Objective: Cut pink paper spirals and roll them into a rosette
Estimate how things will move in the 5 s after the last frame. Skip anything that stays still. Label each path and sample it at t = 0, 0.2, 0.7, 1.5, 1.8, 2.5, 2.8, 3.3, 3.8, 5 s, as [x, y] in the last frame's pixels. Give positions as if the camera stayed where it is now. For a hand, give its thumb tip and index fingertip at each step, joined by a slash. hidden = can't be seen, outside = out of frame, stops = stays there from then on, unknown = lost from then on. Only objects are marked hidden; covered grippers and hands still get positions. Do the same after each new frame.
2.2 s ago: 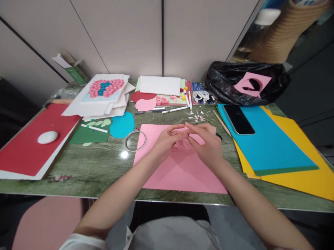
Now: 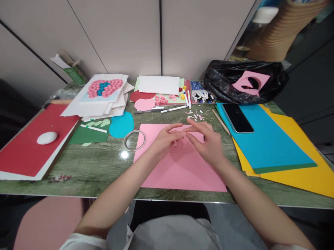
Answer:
left hand: [186, 133]/[183, 125] [186, 133]/[183, 125] [187, 133]/[183, 125] [187, 135]/[186, 126] [187, 133]/[184, 124] [191, 137]/[188, 129] [193, 138]/[189, 130] [187, 132]/[182, 125] [189, 134]/[184, 126] [186, 132]/[183, 126]
right hand: [189, 134]/[186, 118] [188, 135]/[184, 119] [187, 133]/[187, 118] [187, 135]/[183, 122] [188, 134]/[184, 121] [188, 134]/[184, 123] [187, 135]/[181, 127] [188, 133]/[184, 121] [188, 133]/[185, 122] [188, 135]/[179, 121]

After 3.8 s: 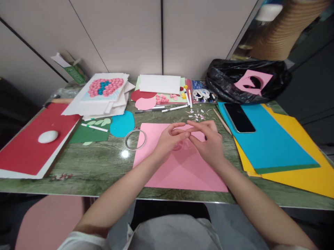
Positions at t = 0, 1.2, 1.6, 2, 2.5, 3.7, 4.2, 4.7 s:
left hand: [190, 134]/[186, 126] [187, 132]/[184, 125] [191, 135]/[188, 127] [194, 138]/[191, 131] [187, 134]/[185, 126] [191, 136]/[189, 129] [188, 134]/[186, 126] [189, 134]/[186, 126]

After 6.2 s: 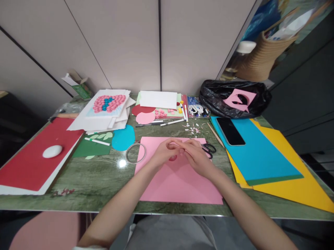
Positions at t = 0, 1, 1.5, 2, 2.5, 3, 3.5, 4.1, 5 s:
left hand: [185, 150]/[182, 144] [186, 150]/[183, 143] [184, 148]/[182, 143] [188, 152]/[187, 145] [183, 148]/[181, 141] [183, 149]/[181, 141] [186, 150]/[185, 143] [184, 149]/[182, 142] [184, 146]/[179, 137]
right hand: [185, 151]/[174, 141] [184, 150]/[179, 140] [186, 149]/[176, 140] [185, 149]/[178, 143] [186, 149]/[180, 139] [186, 149]/[176, 140] [185, 149]/[179, 140] stops

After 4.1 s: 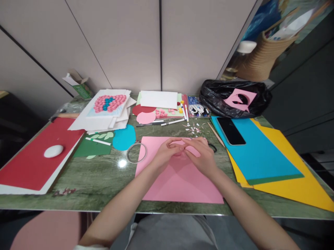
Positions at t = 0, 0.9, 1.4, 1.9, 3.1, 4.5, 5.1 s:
pink paper spiral: [179, 154] [180, 154] [180, 149] [183, 148] [191, 159] [189, 155] [183, 151]
right hand: [186, 149]/[181, 140] [185, 149]/[182, 139] [185, 148]/[182, 139] [186, 147]/[182, 140] [203, 119]/[189, 98] [197, 129]/[180, 110] [196, 119]/[179, 104]

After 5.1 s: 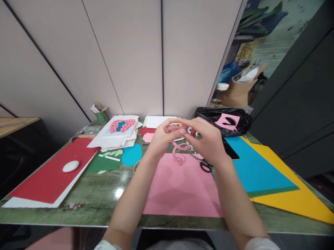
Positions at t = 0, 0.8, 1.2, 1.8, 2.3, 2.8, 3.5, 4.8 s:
left hand: [186, 131]/[183, 123] [183, 139]/[183, 129] [189, 137]/[189, 128] [190, 137]/[188, 128] [182, 132]/[181, 123] [186, 137]/[186, 127] [184, 133]/[182, 123] [187, 134]/[186, 127]
right hand: [186, 131]/[176, 122] [182, 138]/[168, 130] [188, 137]/[178, 123] [188, 136]/[176, 123] [183, 133]/[173, 122] [186, 136]/[176, 122] [185, 133]/[176, 123] [185, 133]/[175, 122]

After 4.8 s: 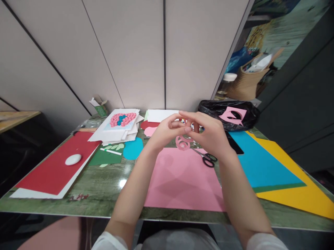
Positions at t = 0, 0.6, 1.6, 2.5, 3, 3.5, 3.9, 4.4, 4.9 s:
left hand: [192, 128]/[190, 120] [187, 126]/[185, 115] [187, 126]/[185, 114] [186, 128]/[185, 114] [188, 129]/[186, 115] [189, 129]/[188, 115] [188, 128]/[188, 116] [184, 126]/[184, 116] [183, 127]/[184, 115]
right hand: [189, 127]/[179, 114] [186, 127]/[179, 114] [187, 128]/[177, 115] [186, 128]/[175, 118] [187, 127]/[180, 112] [187, 128]/[181, 111] [187, 127]/[181, 111] [188, 127]/[183, 108] [187, 127]/[182, 109]

